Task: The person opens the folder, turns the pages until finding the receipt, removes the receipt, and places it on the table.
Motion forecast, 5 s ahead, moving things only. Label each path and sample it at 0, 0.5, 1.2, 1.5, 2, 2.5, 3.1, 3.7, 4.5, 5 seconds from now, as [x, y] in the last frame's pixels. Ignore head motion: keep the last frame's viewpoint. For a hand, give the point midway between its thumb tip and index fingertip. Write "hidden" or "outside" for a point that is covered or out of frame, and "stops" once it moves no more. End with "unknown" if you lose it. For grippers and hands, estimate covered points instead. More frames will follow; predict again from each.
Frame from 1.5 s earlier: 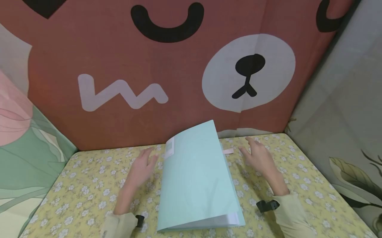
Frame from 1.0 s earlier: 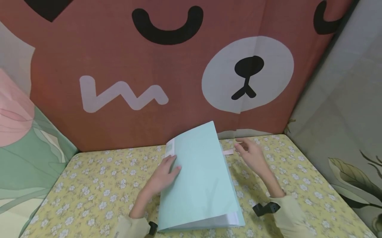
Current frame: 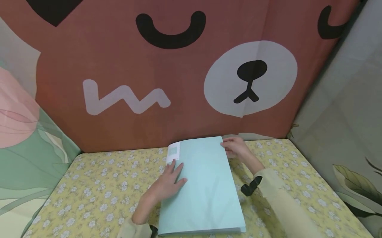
mint green folder: [201, 186] [200, 186] [199, 180] [197, 178] [181, 180] [164, 186] [158, 189] [157, 188] [160, 191] [157, 189]
right hand: [223, 142] [222, 142] [217, 132] [211, 129] [206, 125] [214, 136] [222, 147] [226, 150] [216, 152] [214, 155]

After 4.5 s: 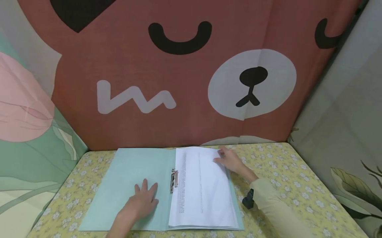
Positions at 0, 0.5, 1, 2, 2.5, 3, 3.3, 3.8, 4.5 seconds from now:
white sheet with narrow strip of text: [202, 187] [202, 186] [202, 185] [201, 183] [201, 182] [200, 181] [198, 180] [189, 180] [174, 178]
left hand: [159, 194] [177, 185] [188, 190] [190, 192] [191, 192] [191, 188] [190, 188] [181, 174] [164, 161]
right hand: [218, 153] [216, 156] [217, 152] [223, 150] [221, 148] [219, 146] [214, 144] [200, 142] [175, 140]

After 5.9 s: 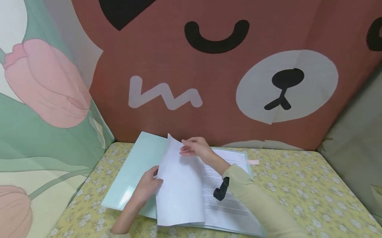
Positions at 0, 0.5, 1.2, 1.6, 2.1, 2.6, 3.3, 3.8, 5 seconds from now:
white sheet with narrow strip of text: [180, 183] [184, 183] [188, 181] [188, 181] [186, 183] [188, 181] [182, 182] stops
left hand: [163, 174] [158, 176] [155, 174] [158, 171] [160, 180] [172, 177] [173, 180] [174, 180] [181, 182]
right hand: [184, 144] [223, 144] [247, 157] [248, 158] [243, 157] [242, 159] [241, 158] [248, 153] [242, 150]

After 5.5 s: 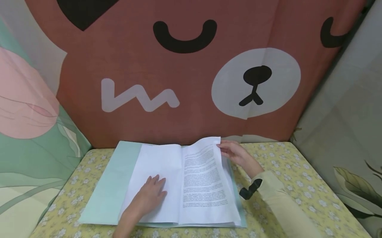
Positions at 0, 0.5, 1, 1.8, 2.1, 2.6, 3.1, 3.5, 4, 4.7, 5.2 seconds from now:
white sheet with dense paragraphs: [206, 182] [204, 179] [196, 178] [170, 180] [163, 182] [158, 186] stops
left hand: [167, 185] [173, 174] [171, 168] [150, 164] [146, 164] [150, 177] [150, 181] [145, 183] [138, 181] [155, 187] [161, 188]
right hand: [219, 143] [213, 138] [203, 136] [173, 136] [163, 140] [154, 147] [164, 144] [195, 143] [223, 145] [227, 151] [226, 154]

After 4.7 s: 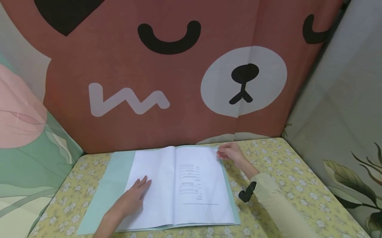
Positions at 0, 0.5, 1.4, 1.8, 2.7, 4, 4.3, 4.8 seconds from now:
white sheet with short text lines: [201, 186] [201, 186] [200, 186] [200, 185] [200, 183] [189, 180] [185, 179] [177, 174]
right hand: [220, 149] [219, 153] [215, 159] [214, 159] [218, 149] [200, 141] [196, 139] [188, 136]

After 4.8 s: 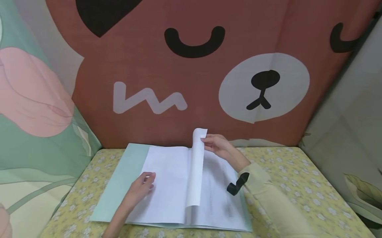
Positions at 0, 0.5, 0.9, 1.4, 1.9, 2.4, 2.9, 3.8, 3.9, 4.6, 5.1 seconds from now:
white sheet with short text lines: [196, 175] [184, 175] [176, 179] [168, 184] [165, 188] [164, 186] stops
left hand: [156, 175] [153, 167] [151, 165] [152, 167] [152, 178] [152, 180] [148, 177] [143, 180] [144, 179] [174, 183] [182, 184]
right hand: [203, 138] [192, 137] [181, 139] [164, 143] [156, 151] [162, 146] [198, 145] [230, 154] [230, 154] [225, 158] [224, 159]

